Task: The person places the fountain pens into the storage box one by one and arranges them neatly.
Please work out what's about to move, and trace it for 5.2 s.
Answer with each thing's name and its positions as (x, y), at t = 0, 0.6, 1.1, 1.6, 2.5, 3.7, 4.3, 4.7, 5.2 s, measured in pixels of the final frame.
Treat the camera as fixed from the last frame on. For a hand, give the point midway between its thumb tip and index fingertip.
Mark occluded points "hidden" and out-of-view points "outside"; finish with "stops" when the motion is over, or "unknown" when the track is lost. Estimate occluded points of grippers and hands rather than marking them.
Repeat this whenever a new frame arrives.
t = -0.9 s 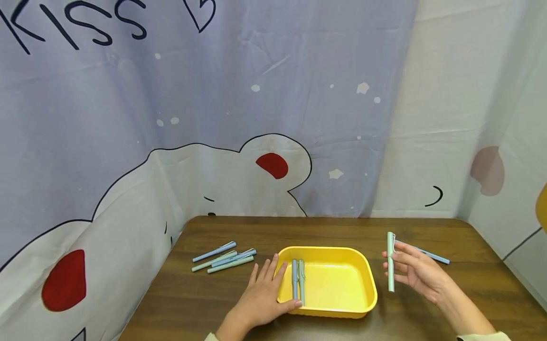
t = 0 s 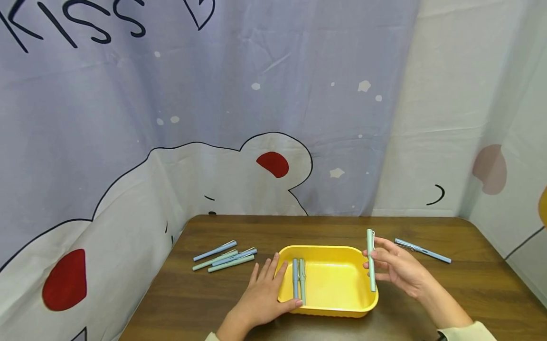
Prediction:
light green fountain pen: (371, 260) (349, 267) (340, 269) (333, 272) (321, 280) (311, 283) stops
right hand: (364, 244) (344, 247) (335, 249) (327, 255) (315, 267) (309, 272) (317, 270) (327, 260) (345, 249)

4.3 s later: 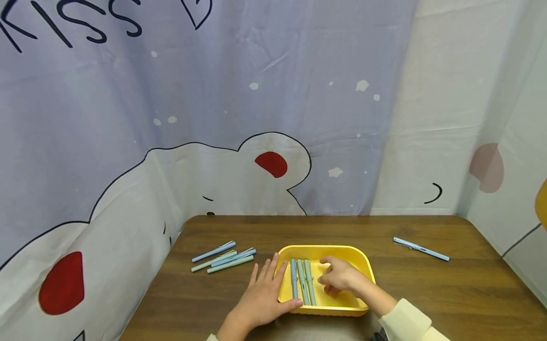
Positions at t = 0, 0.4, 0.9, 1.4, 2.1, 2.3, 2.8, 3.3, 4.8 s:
light blue fountain pen: (421, 249) (421, 249) (421, 249) (421, 249) (421, 249) (421, 249) (421, 249) (420, 249) (413, 260)
right hand: (316, 269) (327, 259) (344, 249) (365, 242) (383, 242) (387, 242) (395, 245) (399, 244) (400, 243)

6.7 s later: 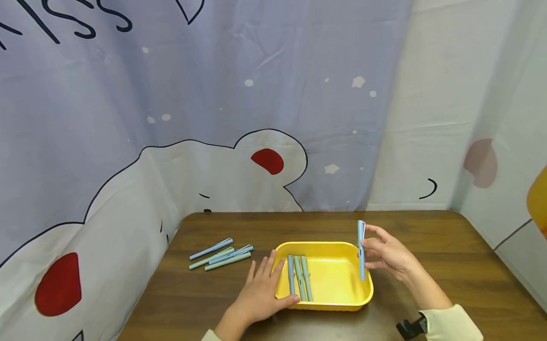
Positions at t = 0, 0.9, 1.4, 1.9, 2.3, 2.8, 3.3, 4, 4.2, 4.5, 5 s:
light blue fountain pen: (362, 250) (338, 261) (331, 267) (327, 270) (323, 274) (320, 275) (318, 277) stops
right hand: (357, 232) (333, 245) (327, 250) (321, 254) (317, 257) (314, 259) (312, 265) (314, 265) (317, 262) (321, 257) (334, 249)

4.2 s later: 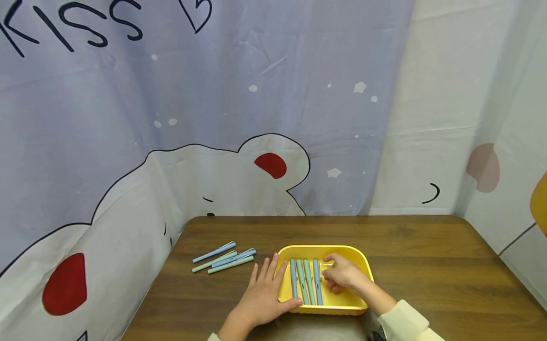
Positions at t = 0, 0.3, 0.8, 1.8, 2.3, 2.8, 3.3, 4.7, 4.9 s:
right hand: (320, 266) (323, 260) (336, 252) (350, 269) (350, 277) stops

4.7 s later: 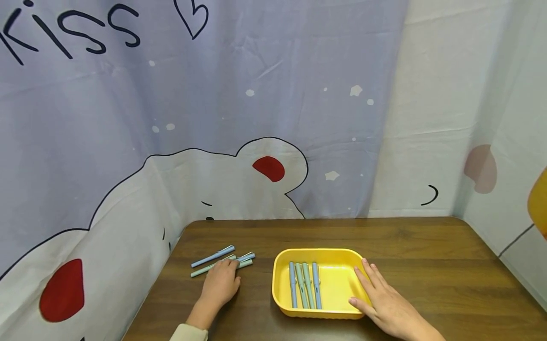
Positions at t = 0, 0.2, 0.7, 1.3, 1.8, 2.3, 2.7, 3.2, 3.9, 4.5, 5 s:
light green fountain pen: (229, 269) (229, 269) (231, 271) (236, 280) (238, 280) (245, 279) (251, 271) (266, 271) (281, 270) (299, 269) (312, 272)
left hand: (237, 269) (237, 268) (235, 267) (242, 272) (243, 272) (254, 273) (261, 264) (273, 261) (285, 252) (301, 251) (311, 254)

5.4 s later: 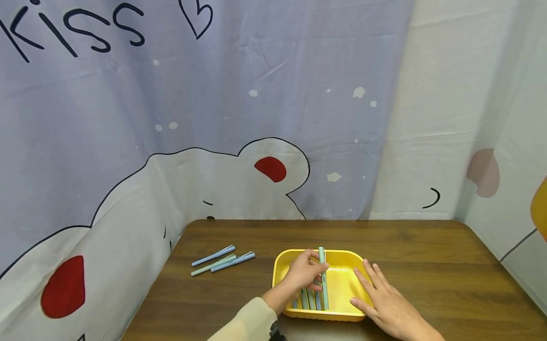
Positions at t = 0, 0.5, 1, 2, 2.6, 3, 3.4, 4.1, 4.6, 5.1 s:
light green fountain pen: (324, 278) (335, 282) (344, 284) (348, 287) stops
left hand: (323, 260) (334, 268) (340, 273) (346, 276) (347, 276) (346, 276) (346, 278) (332, 268) (306, 261) (273, 254)

